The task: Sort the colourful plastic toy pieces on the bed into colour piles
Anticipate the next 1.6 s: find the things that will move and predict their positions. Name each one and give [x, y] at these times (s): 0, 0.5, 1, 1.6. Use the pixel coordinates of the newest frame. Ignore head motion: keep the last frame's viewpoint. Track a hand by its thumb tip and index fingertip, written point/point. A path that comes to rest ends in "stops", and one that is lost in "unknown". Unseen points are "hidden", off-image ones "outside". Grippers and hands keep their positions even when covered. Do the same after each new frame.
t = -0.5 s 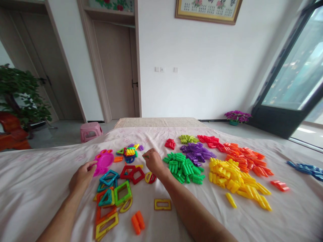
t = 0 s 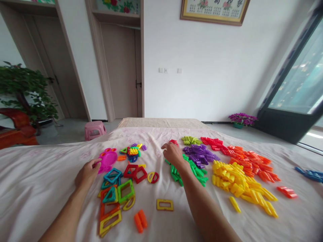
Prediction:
yellow ridged block: [133, 151] [147, 153] [162, 155] [235, 165]
right hand: [166, 152]/[162, 149] [137, 156]/[128, 152] [163, 153]/[162, 149] [233, 162]/[232, 160]

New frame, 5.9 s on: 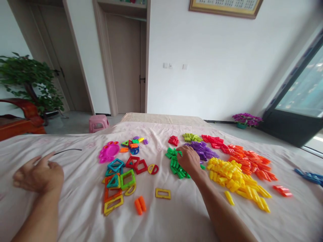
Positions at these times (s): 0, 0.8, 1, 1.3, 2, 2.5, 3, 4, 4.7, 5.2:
green ridged block: [135, 142] [135, 142] [137, 144] [139, 146] [153, 146] [186, 146] hidden hidden hidden hidden
small yellow block: [141, 140] [141, 140] [141, 140] [141, 140] [141, 140] [141, 140] [141, 140] [143, 144] [184, 145] [229, 162]
right hand: [180, 153]/[176, 150] [143, 147]/[137, 142] [139, 145]/[134, 142] [144, 147]/[139, 144] [154, 147]/[153, 143] [188, 146]/[187, 150] [167, 150]/[163, 151] [146, 145]/[144, 141] [183, 148]/[182, 148] [221, 157]/[219, 155]

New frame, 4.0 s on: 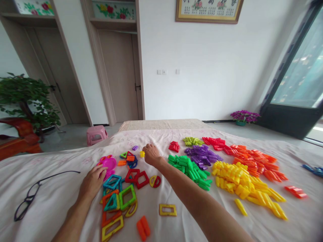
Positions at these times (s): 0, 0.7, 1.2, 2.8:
small yellow block: [142, 154] [185, 152] [234, 166] hidden
orange ridged block: [131, 159] [131, 159] [131, 159] [238, 160]
right hand: [146, 154]/[144, 151] [184, 155]/[183, 155] [225, 162]/[223, 159] [232, 162]/[229, 157]

